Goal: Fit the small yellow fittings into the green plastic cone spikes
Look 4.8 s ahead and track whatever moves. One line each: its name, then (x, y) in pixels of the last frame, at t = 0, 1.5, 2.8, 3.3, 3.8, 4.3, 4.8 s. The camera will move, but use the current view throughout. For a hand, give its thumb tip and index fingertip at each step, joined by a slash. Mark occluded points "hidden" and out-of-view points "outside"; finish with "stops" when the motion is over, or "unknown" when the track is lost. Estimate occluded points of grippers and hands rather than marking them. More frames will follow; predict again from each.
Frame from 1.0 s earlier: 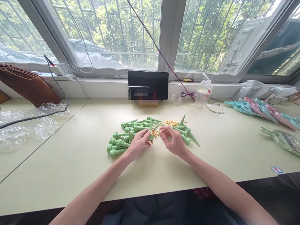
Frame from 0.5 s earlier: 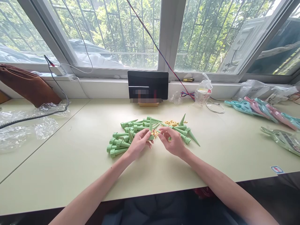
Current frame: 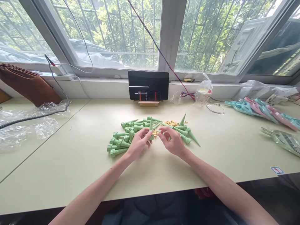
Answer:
right hand: (159, 135)/(159, 132) (157, 137)/(157, 135) (158, 136)/(156, 138) (157, 138)/(156, 137) (157, 138)/(156, 138) (157, 137)/(157, 141) (156, 139)/(156, 142)

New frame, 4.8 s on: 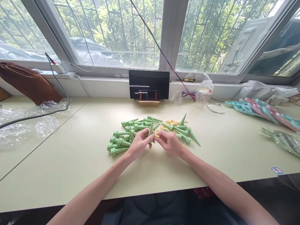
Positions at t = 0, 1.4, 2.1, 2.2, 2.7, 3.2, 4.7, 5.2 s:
left hand: (157, 134)/(156, 136) (158, 136)/(158, 138) (158, 135)/(158, 137) (157, 135)/(158, 137) (157, 134)/(157, 137) (157, 135)/(157, 137) (159, 137)/(160, 138) (160, 140)/(160, 138)

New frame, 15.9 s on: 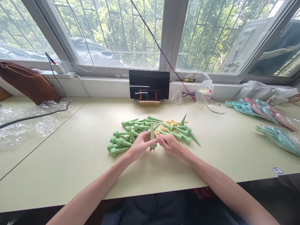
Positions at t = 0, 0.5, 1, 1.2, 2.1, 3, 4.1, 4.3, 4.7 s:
left hand: (160, 140)/(158, 140) (160, 141)/(158, 140) (160, 142)/(158, 140) (160, 142)/(158, 140) (160, 143)/(158, 141) (158, 141)/(159, 141) (158, 134)/(160, 130) stops
right hand: (157, 138)/(161, 147) (157, 138)/(158, 149) (158, 138)/(161, 147) (157, 138)/(161, 148) (158, 138)/(165, 146) (158, 137)/(167, 144) (156, 138)/(162, 142) (156, 139)/(161, 143) (155, 141)/(162, 146)

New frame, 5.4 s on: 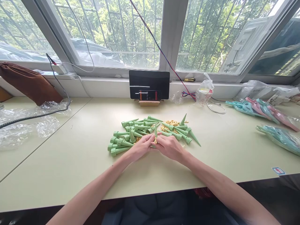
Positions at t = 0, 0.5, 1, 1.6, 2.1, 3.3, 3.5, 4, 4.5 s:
small yellow fitting: (156, 141) (155, 142) (156, 141) (157, 138) (157, 138) (158, 132) hidden hidden hidden
left hand: (157, 135)/(163, 133) (156, 133)/(163, 132) (156, 133)/(162, 130) (154, 132)/(157, 126) (155, 133)/(160, 129) (156, 134)/(158, 130) (157, 136)/(158, 134) (159, 142)/(158, 141) (159, 141)/(160, 141)
right hand: (154, 143)/(160, 147) (154, 142)/(160, 147) (154, 142)/(160, 146) (156, 139)/(161, 143) (156, 140)/(164, 145) (159, 133)/(159, 134) (163, 130)/(161, 132) (159, 134)/(159, 134) (160, 135)/(161, 138)

